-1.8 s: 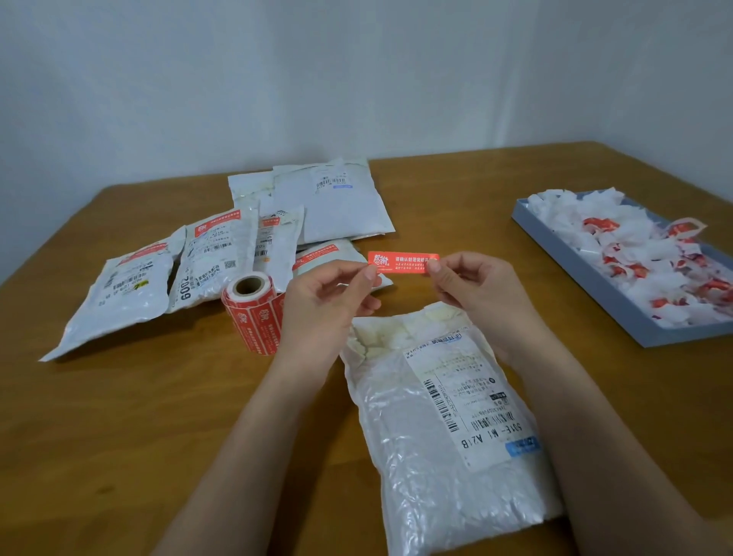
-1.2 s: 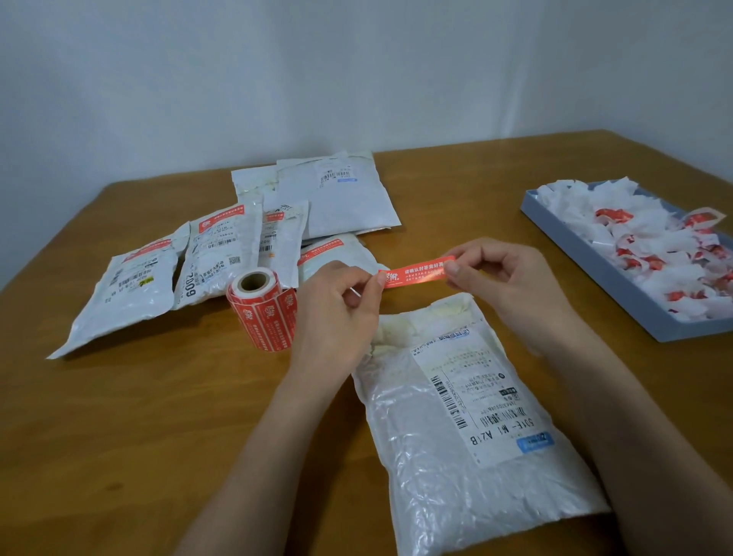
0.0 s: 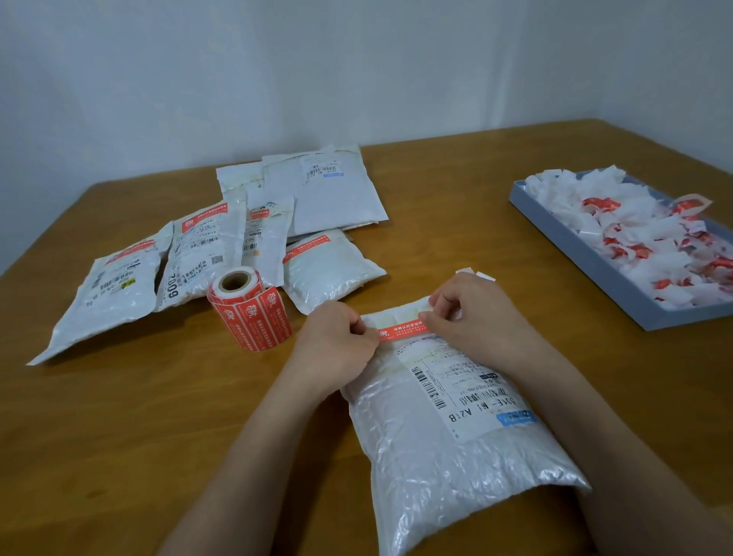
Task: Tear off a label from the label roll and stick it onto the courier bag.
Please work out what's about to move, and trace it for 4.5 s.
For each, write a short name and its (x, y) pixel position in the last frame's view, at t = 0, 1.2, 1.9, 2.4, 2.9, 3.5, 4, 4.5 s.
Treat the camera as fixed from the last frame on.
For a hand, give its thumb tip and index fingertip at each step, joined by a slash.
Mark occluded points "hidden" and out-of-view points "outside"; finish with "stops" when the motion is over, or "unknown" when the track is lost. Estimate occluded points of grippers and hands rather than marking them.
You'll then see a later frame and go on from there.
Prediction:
left hand: (377, 324)/(376, 344) (384, 330)/(382, 349) (383, 333)/(378, 348) (386, 336)/(376, 346) (389, 338)/(375, 348) (389, 338)/(373, 346) (385, 332)/(370, 341) (372, 339)/(388, 315)
right hand: (421, 312)/(441, 329) (418, 316)/(439, 329) (420, 318)/(439, 331) (416, 318)/(433, 330) (412, 321)/(431, 332) (414, 321)/(436, 331) (449, 301)/(430, 298) (445, 326)/(404, 310)

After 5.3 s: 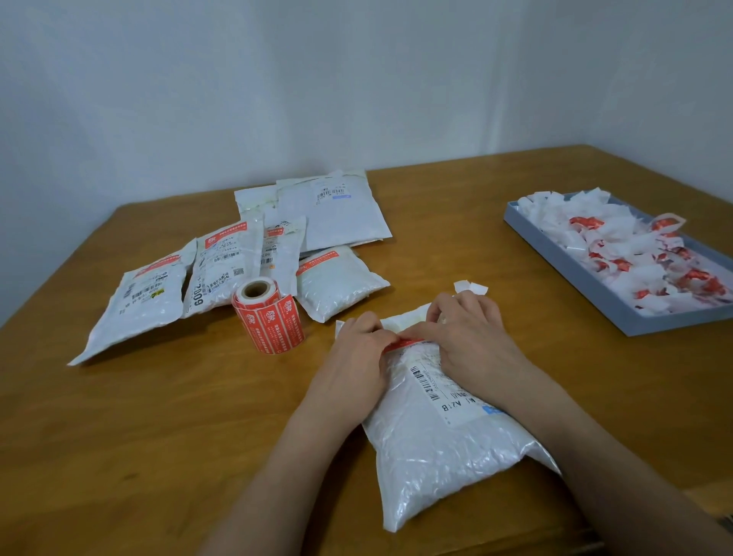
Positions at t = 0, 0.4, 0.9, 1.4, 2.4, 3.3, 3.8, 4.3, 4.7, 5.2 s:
left hand: (382, 342)/(407, 324) (382, 341)/(405, 318) (382, 337)/(400, 312) (379, 336)/(388, 318) (389, 349)/(385, 335) (391, 350)/(395, 344) (389, 355)/(395, 352) (386, 352)/(389, 351) (387, 349)/(383, 347) (388, 352)/(393, 341)
right hand: (449, 334)/(394, 321) (445, 333)/(400, 323) (444, 330)/(418, 324) (443, 324)/(419, 319) (447, 323)/(425, 325) (433, 341)/(416, 332) (420, 333)/(418, 331) (433, 317)/(436, 320) (451, 306)/(455, 318) (438, 311)/(431, 317)

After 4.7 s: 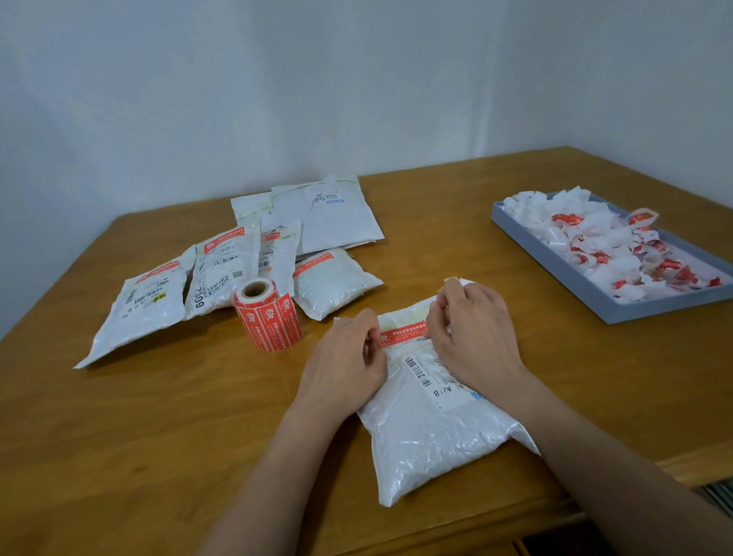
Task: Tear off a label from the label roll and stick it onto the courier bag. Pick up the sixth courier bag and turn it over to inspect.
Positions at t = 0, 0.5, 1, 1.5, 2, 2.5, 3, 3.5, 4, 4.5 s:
red label sticker: (403, 334) (405, 331) (401, 335) (398, 336) (398, 332) (383, 252) (393, 201) (420, 173) (415, 172) (413, 181)
puffy white courier bag: (429, 399) (429, 399) (429, 399) (429, 399) (429, 399) (405, 328) (415, 254) (432, 197) (422, 192) (422, 195)
left hand: (382, 342)/(378, 340) (383, 345)/(387, 335) (388, 340)/(404, 318) (388, 339)/(382, 331) (367, 331)/(321, 298) (332, 259)/(317, 237) (357, 236)/(322, 234) (396, 234)/(387, 215) (365, 230)/(365, 213) (362, 228)/(366, 215)
right hand: (440, 299)/(444, 310) (428, 304)/(422, 311) (411, 320)/(421, 347) (423, 313)/(438, 340) (423, 305)/(426, 322) (442, 268)/(454, 239) (443, 280)/(470, 248) (466, 216)/(472, 206) (452, 207)/(454, 194) (450, 197)/(456, 184)

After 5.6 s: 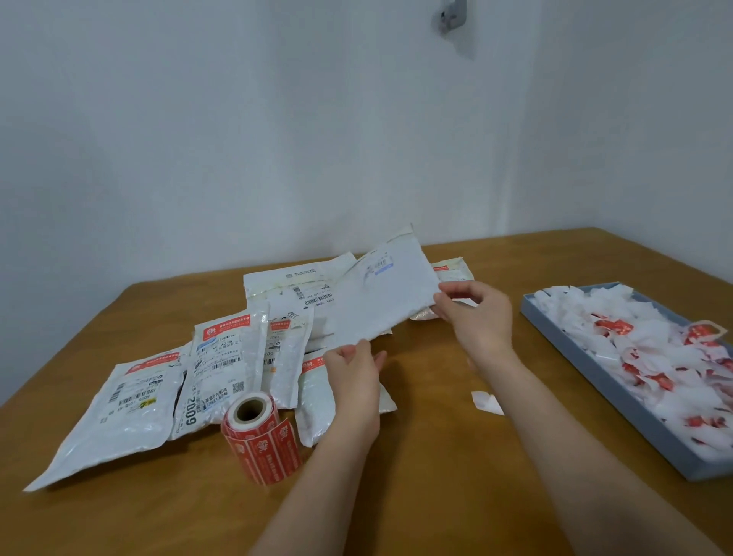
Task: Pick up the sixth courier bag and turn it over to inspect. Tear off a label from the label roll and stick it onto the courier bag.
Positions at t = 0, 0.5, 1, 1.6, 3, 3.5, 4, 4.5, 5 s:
flat white padded mailer: (372, 293) (434, 334) (453, 415) (486, 506) outside outside outside outside outside
left hand: (363, 345)/(359, 346) (362, 353)/(348, 357) (400, 436)/(370, 396) (378, 435)/(408, 479) (332, 407)/(326, 434) (368, 454)/(361, 479) (355, 451)/(355, 458) (229, 417)/(253, 405) (247, 434)/(260, 411)
right hand: (434, 295)/(438, 286) (518, 348)/(527, 320) (540, 391)/(522, 359) (528, 409)/(517, 364) (488, 381)/(484, 352) (426, 411)/(452, 370) (434, 398)/(462, 369) (307, 399)/(300, 379) (291, 434)/(290, 401)

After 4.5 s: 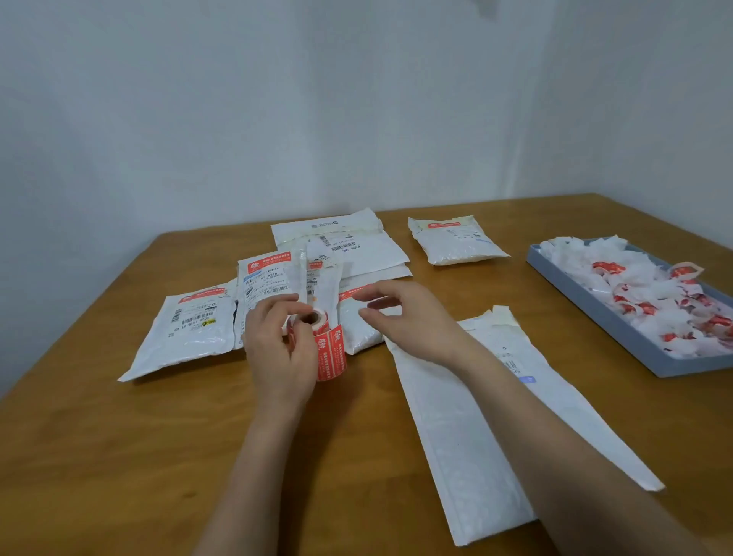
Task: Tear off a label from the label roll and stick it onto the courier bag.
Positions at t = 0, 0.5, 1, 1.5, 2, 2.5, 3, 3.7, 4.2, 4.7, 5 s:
left hand: (295, 317)/(313, 311) (307, 334)/(317, 317) (347, 334)/(349, 330) (352, 329)/(351, 332) (346, 329)/(353, 331) (346, 327)/(351, 328) (346, 327)/(344, 323) (344, 324)/(346, 322) (345, 325)/(346, 320) (343, 332)/(347, 318) (339, 332)/(344, 318)
right hand: (358, 306)/(349, 293) (343, 335)/(340, 312) (357, 329)/(352, 327) (352, 329)/(354, 332) (348, 332)/(350, 335) (347, 335)/(348, 335) (358, 332)/(360, 334) (359, 336)/(356, 326) (358, 343)/(357, 340) (357, 350)/(360, 345) (360, 352)/(363, 348)

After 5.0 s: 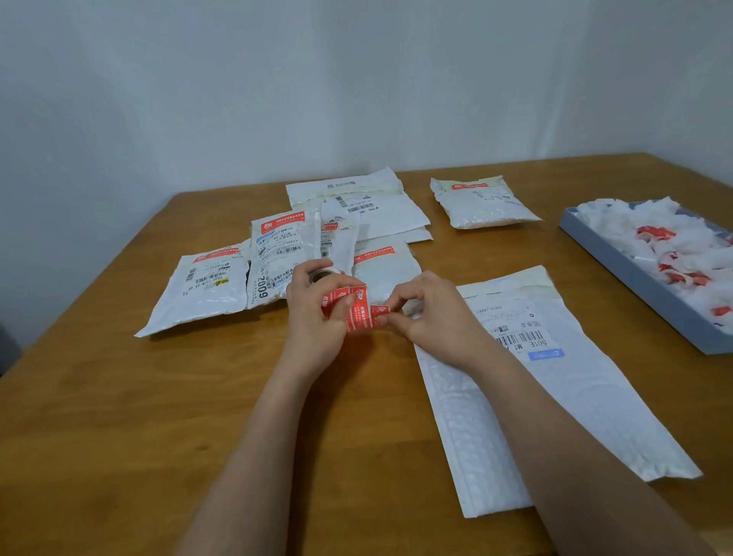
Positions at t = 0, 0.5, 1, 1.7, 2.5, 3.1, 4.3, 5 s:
red label sticker: (380, 315) (378, 312) (389, 316) (426, 249) (498, 244) (493, 243) (469, 268) (470, 266)
left hand: (355, 294)/(361, 279) (353, 297)/(362, 276) (345, 298)/(361, 276) (350, 294)/(359, 275) (444, 270)/(455, 259) (471, 271)/(475, 271) (464, 271)/(470, 273) (464, 271)/(472, 274)
right hand: (376, 316)/(380, 312) (369, 325)/(380, 321) (379, 327)/(377, 318) (412, 257)/(420, 244) (497, 247)/(491, 249) (493, 247)/(490, 246) (468, 266)/(463, 262) (473, 262)/(467, 262)

